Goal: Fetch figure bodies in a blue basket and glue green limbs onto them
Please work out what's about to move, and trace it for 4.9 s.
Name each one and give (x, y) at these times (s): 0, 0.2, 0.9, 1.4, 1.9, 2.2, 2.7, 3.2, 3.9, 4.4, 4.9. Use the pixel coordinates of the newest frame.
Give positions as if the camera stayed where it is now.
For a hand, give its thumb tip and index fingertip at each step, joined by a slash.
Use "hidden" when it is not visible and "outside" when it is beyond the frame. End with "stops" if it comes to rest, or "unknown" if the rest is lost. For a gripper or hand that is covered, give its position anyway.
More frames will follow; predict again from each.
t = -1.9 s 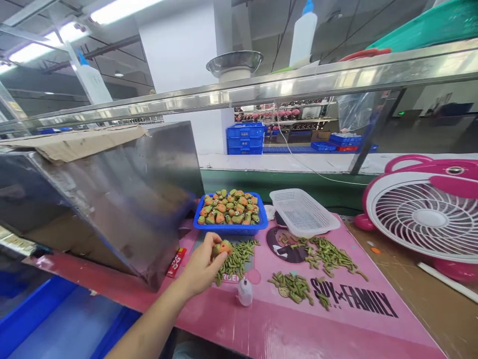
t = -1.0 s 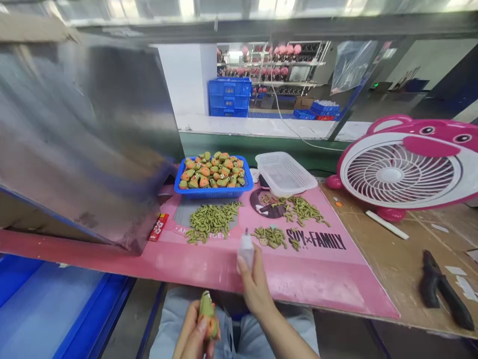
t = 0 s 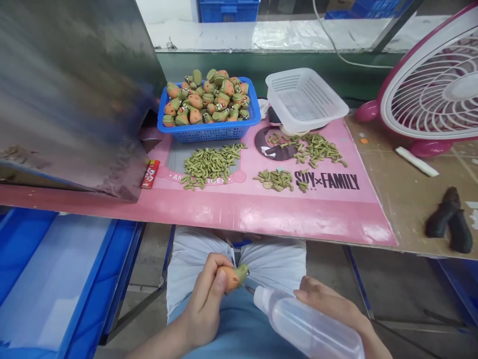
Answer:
orange and green figure body: (232, 277) (232, 277) (232, 277) (231, 277) (230, 277) (230, 277) (232, 276) (226, 268) (163, 232) (185, 249) (210, 268)
translucent glue bottle: (308, 325) (304, 325) (298, 321) (299, 321) (300, 322) (301, 322) (298, 320) (286, 301) (213, 197) (209, 194) (209, 194)
left hand: (225, 267)/(233, 273) (223, 268)/(233, 273) (222, 271)/(233, 275) (221, 272)/(231, 274) (219, 272)/(229, 271) (219, 271)/(230, 271) (223, 275)/(233, 273) (220, 269)/(229, 268) (150, 229)/(155, 228) unknown
right hand: (316, 358)/(303, 292) (315, 358)/(299, 293) (305, 346)/(291, 297) (309, 341)/(295, 296) (312, 347)/(296, 300) (306, 337)/(293, 291) (303, 334)/(288, 294) (283, 316)/(280, 282) (208, 208)/(211, 192) (220, 181)/(223, 179) (240, 189)/(236, 186)

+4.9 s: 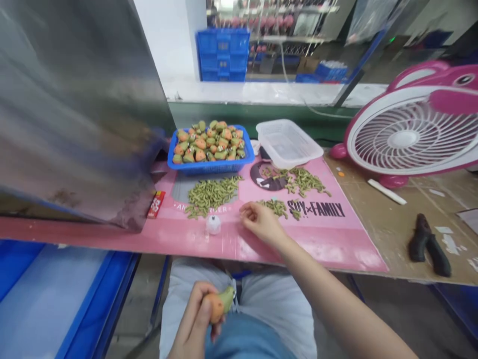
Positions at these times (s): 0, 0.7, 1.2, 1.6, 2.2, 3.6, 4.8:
orange and green figure body: (218, 304) (249, 304) (256, 308) (257, 310) (254, 306) (221, 292) (237, 296)
translucent glue bottle: (214, 224) (214, 224) (214, 224) (214, 224) (214, 224) (214, 224) (314, 350)
small green limb: hidden (273, 332) (269, 328) (270, 330) (253, 291) (220, 276) (239, 280)
left hand: (206, 295)/(214, 301) (242, 310)/(249, 299) (255, 330)/(265, 304) (254, 330)/(267, 305) (246, 286)/(248, 301) (217, 275)/(220, 294) (229, 281)/(235, 294)
right hand: (241, 220)/(238, 217) (267, 339)/(277, 340) (266, 332)/(275, 339) (267, 338)/(276, 342) (281, 297)/(276, 291) (236, 246)/(236, 231) (316, 344)/(291, 315)

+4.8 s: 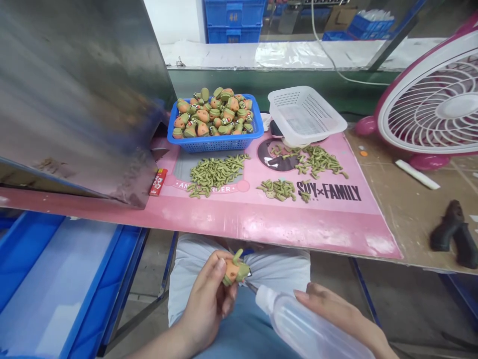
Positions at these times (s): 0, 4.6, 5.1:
translucent glue bottle: (310, 327) (238, 195) (239, 199)
right hand: (312, 320)/(289, 292) (228, 209)/(238, 193) (266, 205)/(263, 190)

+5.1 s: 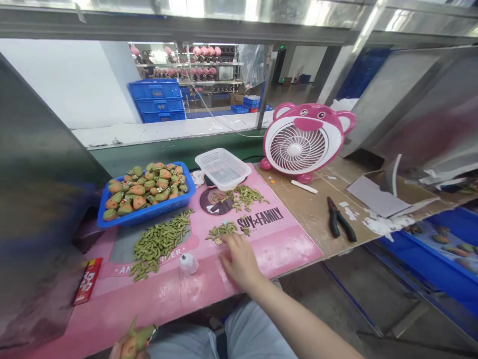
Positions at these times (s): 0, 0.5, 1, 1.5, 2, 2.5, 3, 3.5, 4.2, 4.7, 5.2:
orange and green figure body: hidden hidden (196, 353) outside outside outside (206, 340) (291, 225) (304, 215) stops
translucent glue bottle: (188, 263) (188, 263) (188, 263) (188, 263) (188, 263) (188, 263) (188, 263) (188, 263) (188, 263) (198, 263) (232, 286)
small green limb: hidden hidden (198, 348) (200, 347) (203, 352) (200, 350) (211, 329) hidden hidden hidden hidden
orange and green figure body: hidden hidden hidden hidden hidden hidden hidden hidden hidden (147, 190) (154, 281)
right hand: (220, 256)/(214, 242) (229, 237)/(222, 239) (205, 337)/(195, 348) (206, 336)/(199, 350) (204, 341)/(204, 353) (201, 338)/(205, 349) (219, 346)/(218, 309) (286, 233)/(290, 234) (190, 285)/(190, 254) (191, 270)/(192, 254) (231, 292)/(235, 274)

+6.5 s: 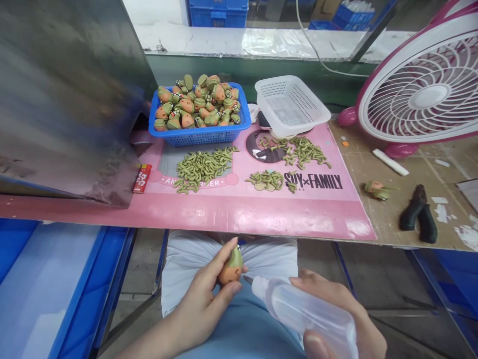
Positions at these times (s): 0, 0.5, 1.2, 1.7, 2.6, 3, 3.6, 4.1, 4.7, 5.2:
translucent glue bottle: (305, 313) (302, 314) (302, 313) (299, 310) (269, 278) (219, 211) (206, 199) stops
orange and green figure body: (232, 266) (230, 267) (230, 267) (229, 267) (216, 255) (164, 235) (183, 257) (203, 278) (230, 283) (234, 290)
small green limb: hidden hidden hidden hidden hidden hidden hidden (242, 189) (247, 303) (243, 304)
left hand: (237, 280)/(234, 239) (235, 282)/(234, 240) (235, 281)/(230, 237) (234, 280)/(229, 238) (220, 265)/(219, 231) (172, 236)/(164, 215) unknown
right hand: (313, 334)/(301, 284) (310, 327)/(296, 286) (305, 320)/(295, 281) (302, 324)/(290, 288) (266, 282)/(264, 265) (218, 226)/(219, 208) (229, 172)/(225, 165) (244, 192)/(240, 192) (251, 315)/(251, 313) (248, 313)/(248, 318)

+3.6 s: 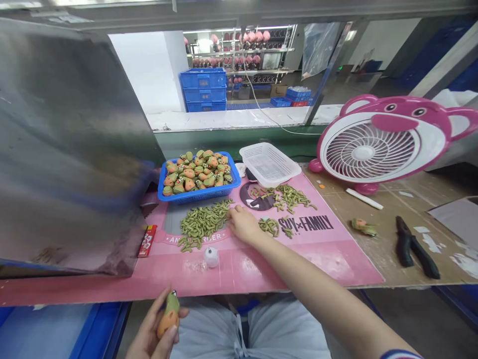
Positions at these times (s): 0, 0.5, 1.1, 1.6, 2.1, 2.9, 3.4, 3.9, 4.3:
translucent glue bottle: (211, 257) (211, 257) (211, 257) (211, 257) (211, 257) (213, 260) (285, 331) outside outside
orange and green figure body: (194, 334) outside outside outside outside (198, 350) (222, 348) outside outside
small green limb: hidden (245, 242) outside outside outside (186, 336) (220, 323) (241, 336) (243, 339)
right hand: (230, 224)/(226, 217) (247, 245)/(244, 245) outside outside outside (209, 269)/(212, 252) (281, 331)/(276, 301) outside outside

